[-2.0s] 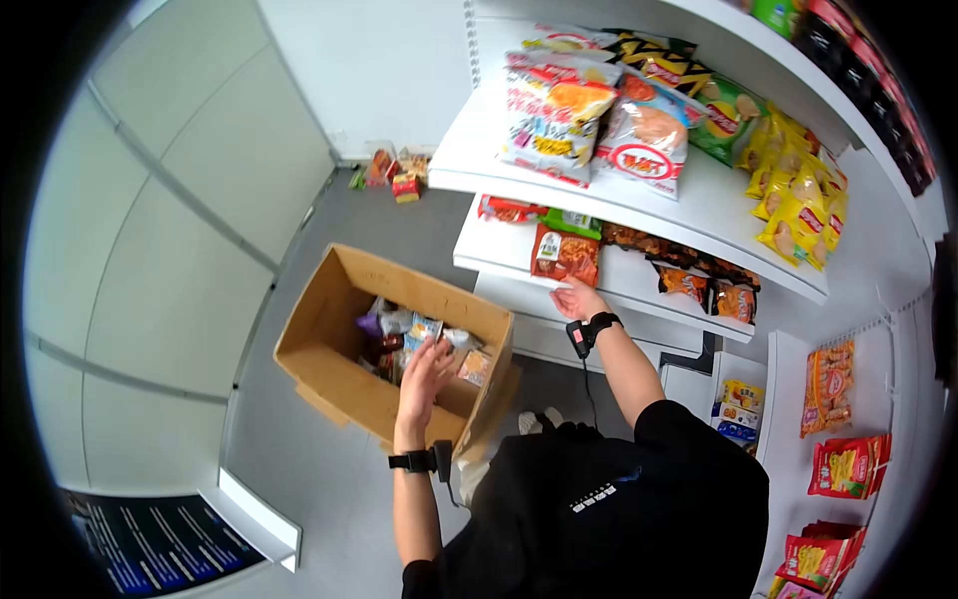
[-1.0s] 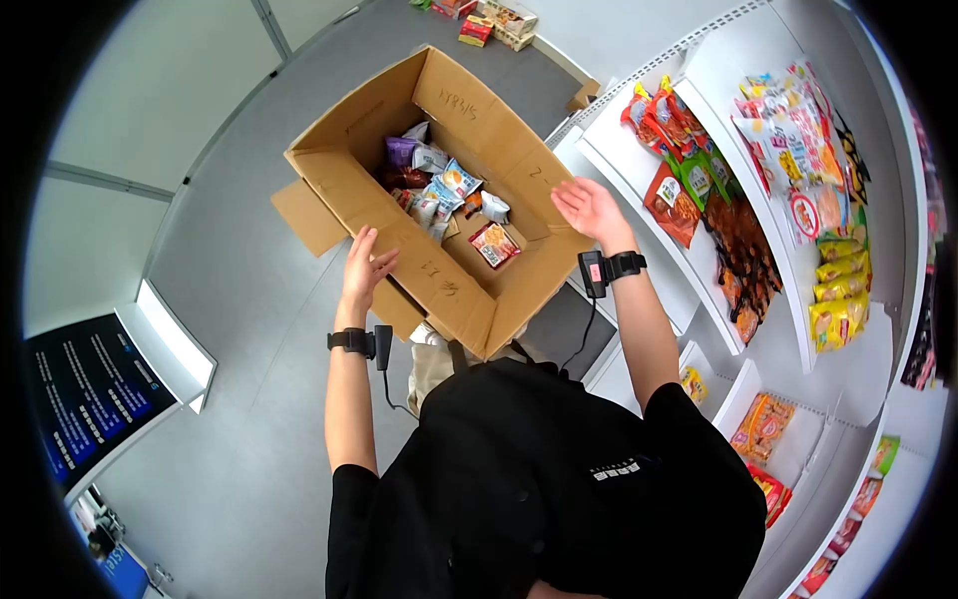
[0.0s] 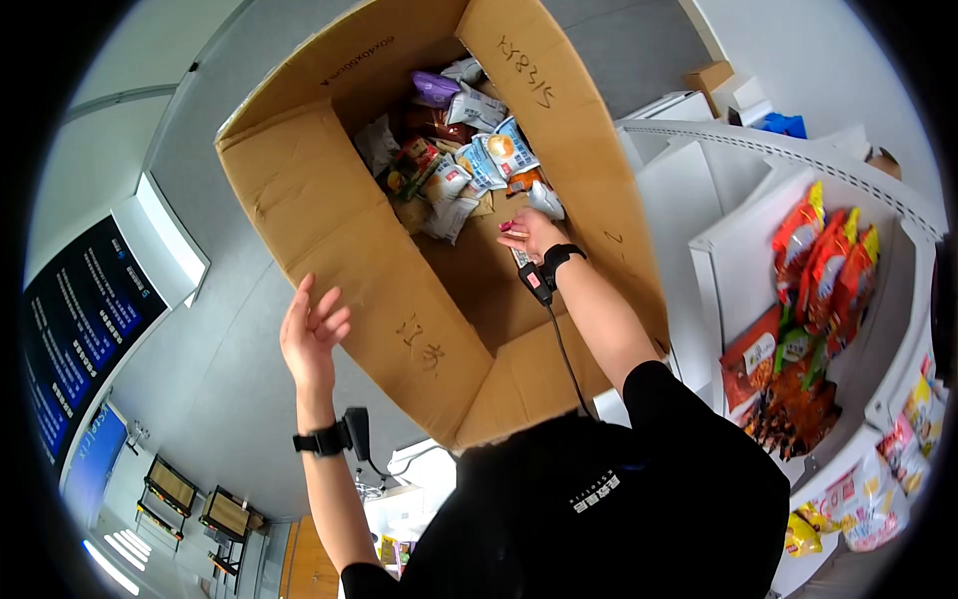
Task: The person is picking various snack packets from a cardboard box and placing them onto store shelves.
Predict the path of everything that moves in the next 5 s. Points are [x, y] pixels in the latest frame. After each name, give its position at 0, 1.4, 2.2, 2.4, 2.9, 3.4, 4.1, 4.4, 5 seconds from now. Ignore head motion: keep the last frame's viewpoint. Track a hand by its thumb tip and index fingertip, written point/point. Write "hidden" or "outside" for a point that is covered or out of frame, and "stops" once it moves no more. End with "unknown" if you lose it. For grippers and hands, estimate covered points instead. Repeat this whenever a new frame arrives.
orange and black snack packet: [522, 183] [540, 409] [588, 566] [597, 559] [622, 557] [684, 519] [745, 410] stops
left hand: [297, 297]/[311, 279] [319, 330]/[337, 311] [578, 577]/[582, 558] [590, 562]/[590, 551] [608, 562]/[611, 548] [656, 535]/[660, 513] [672, 519]/[678, 489] [657, 509]/[661, 479] [642, 508]/[647, 480]
right hand: [517, 209]/[512, 216] [558, 441]/[549, 434] [584, 576]/[582, 568] [590, 571]/[590, 563] [611, 567]/[610, 555] [682, 524]/[678, 511] [746, 422]/[734, 397] [751, 418]/[742, 396] [726, 435]/[713, 413]

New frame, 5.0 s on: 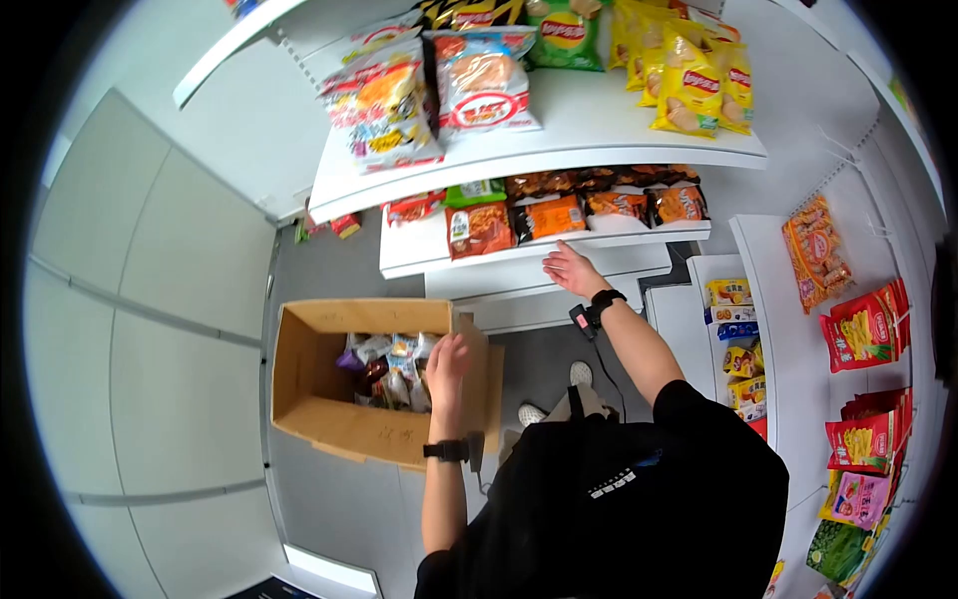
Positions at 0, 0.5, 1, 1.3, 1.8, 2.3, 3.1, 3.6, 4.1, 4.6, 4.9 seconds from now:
white snack bag with blue lettering: [373, 349] [373, 349] [373, 349] [373, 349] [373, 349] [373, 349] [373, 349] [374, 346] [369, 350] [369, 373] [415, 408]
left hand: [444, 344]/[451, 335] [414, 415]/[422, 405] [432, 472]/[439, 461] [415, 489]/[422, 479] [341, 481]/[350, 472] [311, 438]/[322, 432] [312, 428]/[324, 430] [317, 432]/[328, 433] [318, 431]/[328, 430] [334, 408]/[351, 410] [382, 403]/[410, 398]
right hand: [559, 241]/[547, 255] [580, 295]/[564, 306] [613, 350]/[598, 361] [579, 354]/[565, 365] [406, 351]/[401, 364] [366, 332]/[366, 345] [353, 370]/[355, 366] [369, 353]/[377, 354] [366, 354]/[375, 356] [371, 371]/[369, 376] [436, 409]/[426, 415]

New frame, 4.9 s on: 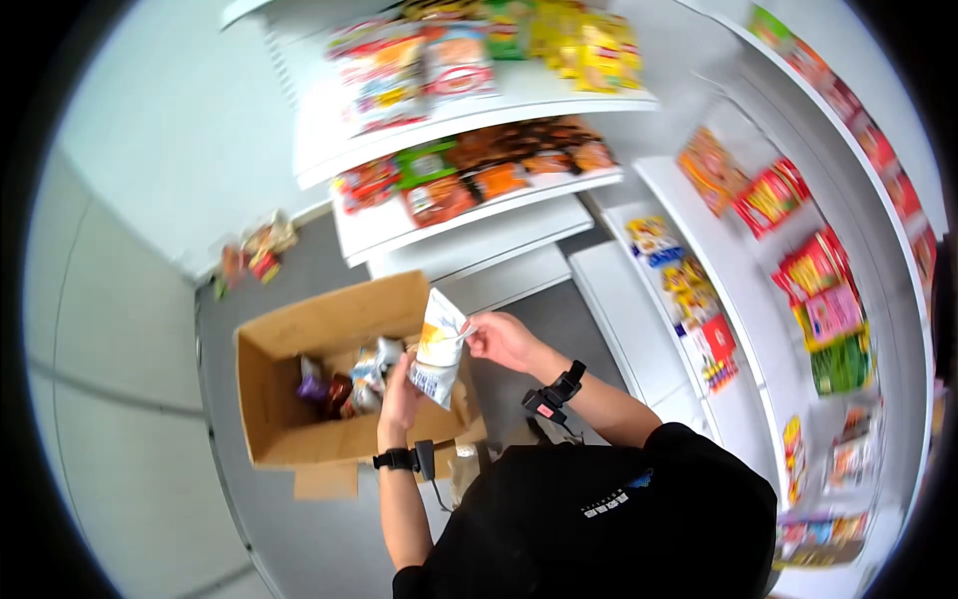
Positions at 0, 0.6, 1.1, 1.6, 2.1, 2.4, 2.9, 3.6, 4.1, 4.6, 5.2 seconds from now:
white snack bag with blue lettering: [439, 349] [687, 363] [703, 327] [683, 266] [677, 235] [674, 186] [669, 170] stops
left hand: [402, 357]/[423, 352] [674, 366]/[673, 360] [702, 333]/[697, 320] [675, 251]/[673, 251] [674, 200]/[669, 206] [649, 160]/[643, 168] [620, 158]/[610, 168] [609, 181]/[602, 191] [529, 254]/[527, 258] [407, 410]/[409, 405] [322, 452]/[331, 454]
right hand: [475, 320]/[467, 331] [735, 368]/[730, 373] [742, 330]/[729, 324] [723, 275]/[711, 279] [701, 252]/[690, 251] [691, 201]/[682, 201] [663, 172]/[660, 174] [652, 179]/[645, 189] [592, 226]/[589, 232] [452, 268]/[451, 278] [309, 334]/[315, 342]

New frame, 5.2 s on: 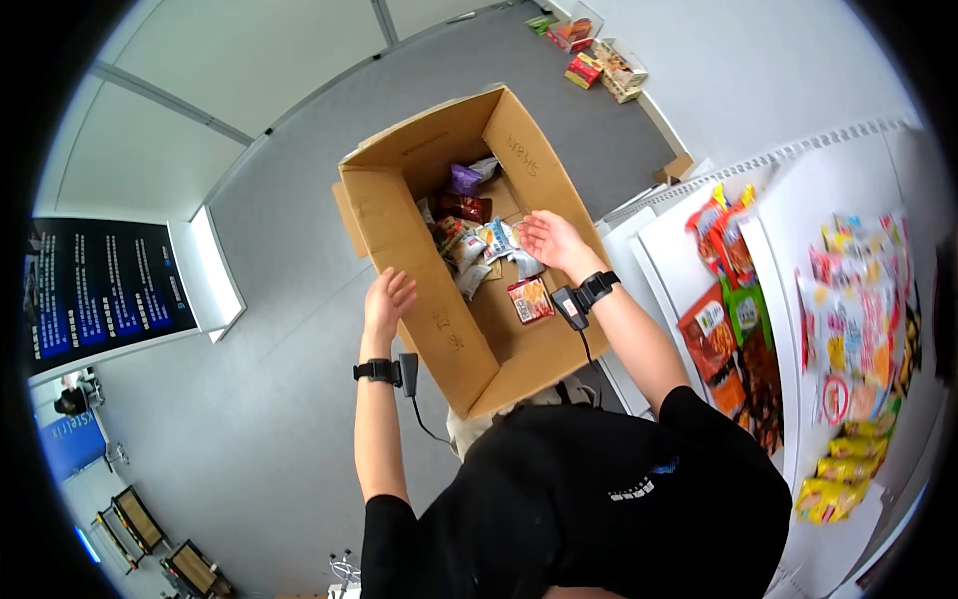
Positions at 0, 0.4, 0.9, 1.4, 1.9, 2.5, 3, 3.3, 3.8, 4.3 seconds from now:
purple snack bag: [464, 180] [464, 180] [461, 179] [464, 179] [478, 214] [518, 444] [626, 563] [634, 596] outside [688, 584]
left hand: [389, 271]/[392, 269] [383, 255]/[391, 257] [387, 261]/[396, 266] [389, 262]/[398, 265] [393, 266]/[402, 264] [487, 395]/[542, 420] [645, 590]/[650, 572] outside/[656, 598] outside [680, 593]/[681, 586]
right hand: [535, 212]/[526, 220] [474, 175]/[476, 181] [467, 177]/[467, 179] [471, 178]/[473, 179] [490, 216]/[491, 218] [529, 564]/[527, 555] outside/[627, 595] outside outside outside/[681, 591]

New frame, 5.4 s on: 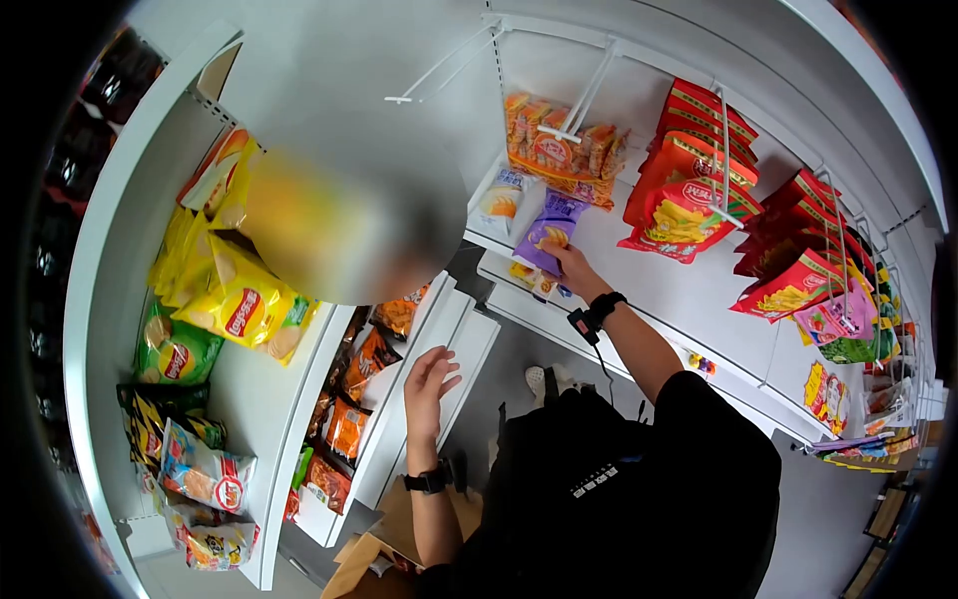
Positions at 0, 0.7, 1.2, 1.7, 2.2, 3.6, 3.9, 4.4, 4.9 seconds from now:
dark brown chocolate snack bag: [405, 562] [405, 562] [405, 562] [405, 562] [405, 562] [404, 567] [398, 579] outside outside
left hand: [441, 362]/[444, 349] [430, 363]/[432, 353] [384, 526]/[387, 515] outside outside outside outside outside outside
right hand: [544, 245]/[544, 241] [538, 225]/[546, 240] [506, 308]/[503, 322] [355, 528]/[367, 530] [340, 593]/[349, 595] [401, 567]/[402, 565] [393, 579]/[393, 578] outside outside

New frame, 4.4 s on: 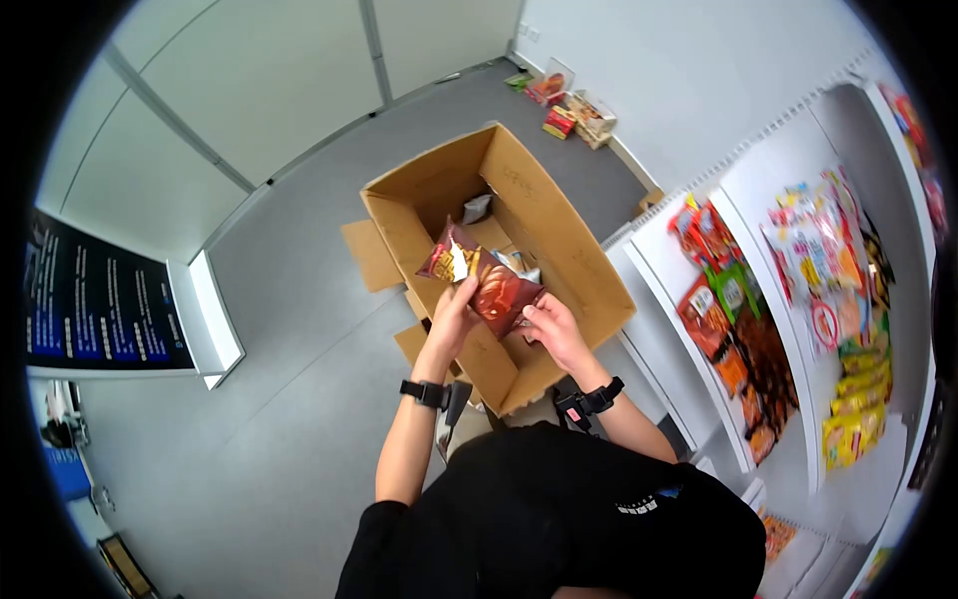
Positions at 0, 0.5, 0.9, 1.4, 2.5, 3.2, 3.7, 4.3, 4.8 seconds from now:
dark brown chocolate snack bag: [482, 279] [669, 393] [688, 530] [686, 573] [736, 512] [722, 557] stops
left hand: [468, 279]/[487, 277] [678, 402]/[682, 384] [708, 524]/[708, 517] [702, 565]/[698, 559] [747, 465]/[741, 462] [774, 471]/[767, 467] [769, 477]/[763, 473] [754, 468]/[748, 465] [676, 438]/[671, 438]
right hand: [530, 308]/[523, 301] [662, 435]/[663, 411] [671, 565]/[677, 545] [675, 598]/[675, 585] [730, 527]/[727, 521] [723, 561]/[719, 557] [722, 559]/[714, 554] [711, 561]/[696, 559] [678, 553]/[668, 548]

